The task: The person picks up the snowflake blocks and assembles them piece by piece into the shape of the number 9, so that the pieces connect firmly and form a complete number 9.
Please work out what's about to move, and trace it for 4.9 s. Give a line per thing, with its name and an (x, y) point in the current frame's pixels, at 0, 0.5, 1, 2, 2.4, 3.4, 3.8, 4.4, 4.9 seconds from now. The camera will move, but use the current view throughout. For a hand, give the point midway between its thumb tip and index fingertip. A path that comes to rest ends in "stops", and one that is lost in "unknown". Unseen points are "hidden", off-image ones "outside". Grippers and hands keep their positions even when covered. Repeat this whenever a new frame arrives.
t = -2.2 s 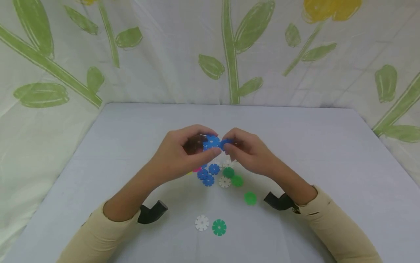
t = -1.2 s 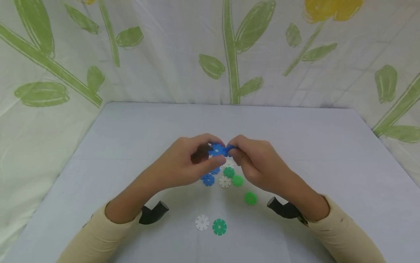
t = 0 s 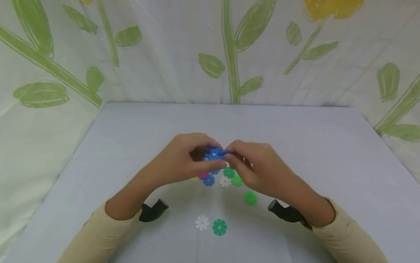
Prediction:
multicolored snowflake block chain: (214, 156) (199, 144) (200, 147) (200, 160) (204, 160) (204, 159) (203, 149) (191, 144) (194, 151)
blue snowflake block: (225, 153) (211, 140) (212, 145) (212, 139) (216, 141) (211, 144) (212, 147) (198, 138) (201, 148)
blue snowflake block: (215, 171) (214, 169) (213, 168) (227, 139) (226, 142) (222, 148) (222, 146) (208, 138) (212, 149)
left hand: (220, 162) (207, 146) (206, 148) (206, 141) (210, 144) (207, 146) (215, 152) (207, 143) (214, 155)
right hand: (223, 161) (213, 174) (210, 172) (223, 138) (222, 142) (218, 149) (219, 146) (213, 159) (204, 180)

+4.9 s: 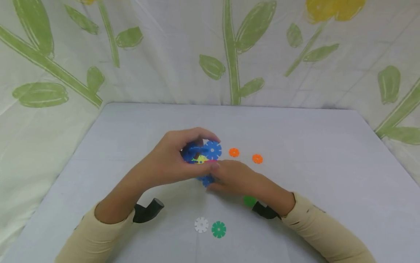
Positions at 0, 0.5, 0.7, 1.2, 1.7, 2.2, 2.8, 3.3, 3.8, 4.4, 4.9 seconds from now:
multicolored snowflake block chain: (194, 153) (197, 155) (195, 153) (192, 147) (195, 150) (203, 154) (208, 162) (203, 159) (179, 169) (177, 168) (181, 175)
blue snowflake block: (212, 150) (216, 154) (215, 152) (209, 145) (210, 148) (214, 152) (219, 161) (216, 157) (181, 137) hidden hidden
blue snowflake block: (208, 182) (210, 184) (209, 188) (222, 162) (225, 149) (228, 149) (232, 158) (226, 157) (195, 138) (190, 147) (195, 148)
left hand: (214, 157) (218, 160) (217, 159) (212, 150) (214, 153) (215, 158) (221, 168) (222, 161) (193, 140) (189, 145) (194, 146)
right hand: (204, 182) (210, 182) (210, 186) (225, 166) (228, 152) (227, 155) (231, 163) (224, 159) (221, 160) (202, 183) (200, 184)

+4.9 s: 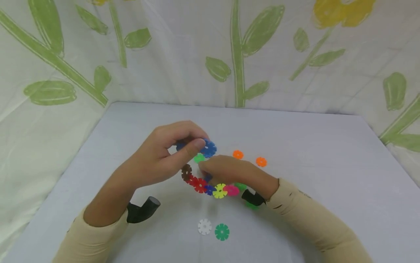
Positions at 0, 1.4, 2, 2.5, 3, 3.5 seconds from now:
multicolored snowflake block chain: (188, 175) (198, 171) (206, 169) (206, 166) (203, 153) (195, 151)
blue snowflake block: (209, 149) (217, 149) (217, 150) (216, 147) (215, 151) (203, 148)
blue snowflake block: (207, 176) (227, 156) (227, 157) (223, 154) (226, 153) (214, 151)
left hand: (202, 147) (210, 148) (211, 149) (210, 145) (222, 157) (215, 157)
right hand: (204, 184) (224, 156) (221, 156) (221, 151) (223, 142) (216, 148)

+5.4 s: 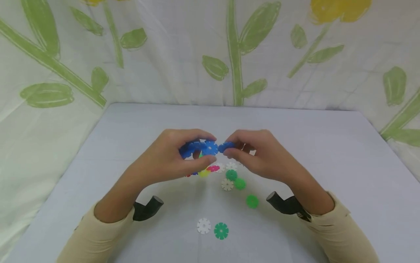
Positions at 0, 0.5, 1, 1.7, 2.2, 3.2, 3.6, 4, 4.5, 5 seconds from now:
multicolored snowflake block chain: (194, 150) (194, 150) (199, 152) (199, 154) (201, 155) (186, 145) (184, 172) (184, 173) (186, 167) (194, 166)
blue snowflake block: (209, 148) (211, 148) (215, 151) (215, 153) (215, 155) (193, 143) (191, 144) hidden hidden hidden
blue snowflake block: (226, 147) (226, 147) (228, 151) (228, 152) (227, 153) (208, 142) (207, 145) (205, 141) (204, 134) (209, 139)
blue snowflake block: hidden hidden hidden hidden hidden (206, 153) (208, 153) (209, 152) (220, 131) (220, 142)
left hand: (211, 153) (213, 152) (215, 156) (216, 158) (214, 159) (204, 149) (203, 149) (199, 143) (197, 134) (203, 140)
right hand: (222, 155) (224, 155) (228, 158) (227, 160) (224, 160) (210, 150) (205, 155) (207, 156) (217, 134) (218, 141)

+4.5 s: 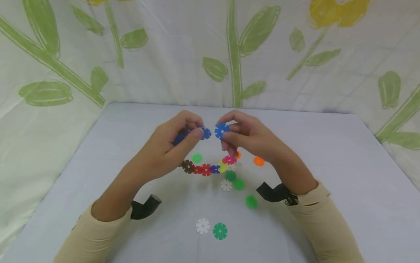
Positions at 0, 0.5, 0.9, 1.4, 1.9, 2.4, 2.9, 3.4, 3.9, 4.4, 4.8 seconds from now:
multicolored snowflake block chain: (188, 167) (195, 165) (199, 159) (206, 157) (196, 152) (192, 178) (196, 181) (199, 169) (200, 165) (200, 172) (201, 172)
blue snowflake block: (205, 134) (211, 139) (211, 140) (209, 146) (208, 144) (198, 145) hidden hidden hidden hidden hidden
blue snowflake block: (222, 131) (223, 140) (224, 143) (225, 150) (221, 147) (210, 147) (208, 148) (207, 141) (207, 139) (211, 144) (211, 145)
orange snowflake block: (238, 155) (238, 155) (238, 155) (238, 155) (238, 155) (238, 155) (235, 154) (238, 152) (235, 134) (227, 142) (226, 143)
left hand: (199, 133) (204, 140) (202, 141) (204, 150) (213, 149) (212, 150) (210, 152) (209, 145) (209, 142) (212, 148) (213, 148)
right hand: (218, 134) (220, 141) (222, 145) (225, 154) (219, 148) (227, 136) (233, 155) (238, 153) (232, 140) (224, 149) (223, 152)

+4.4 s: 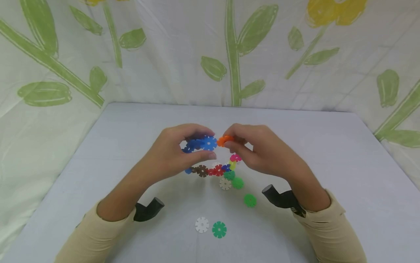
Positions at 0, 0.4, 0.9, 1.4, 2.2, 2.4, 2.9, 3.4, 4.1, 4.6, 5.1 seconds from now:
multicolored snowflake block chain: (199, 171) (199, 171) (202, 177) (195, 179) (197, 167) (199, 168) (205, 175) (210, 172) (212, 166) (210, 159) (211, 161)
blue snowflake block: (209, 143) (209, 144) (209, 147) (209, 146) (193, 136) (193, 136) hidden hidden hidden hidden hidden
orange snowflake block: (224, 140) (223, 142) (223, 145) (221, 143) (207, 134) (207, 134) (213, 139) (215, 135) (209, 126) (199, 117) (207, 125)
orange snowflake block: hidden hidden hidden hidden (256, 156) (246, 136) (230, 144) (224, 144) (220, 132) (210, 120) (218, 131)
left hand: (210, 147) (211, 147) (211, 150) (213, 148) (204, 138) (204, 138) (210, 142) (214, 141) (208, 129) (198, 120) (207, 127)
right hand: (222, 148) (221, 151) (221, 153) (217, 156) (256, 155) (244, 143) (227, 145) (222, 141) (228, 132) (232, 130) (224, 134)

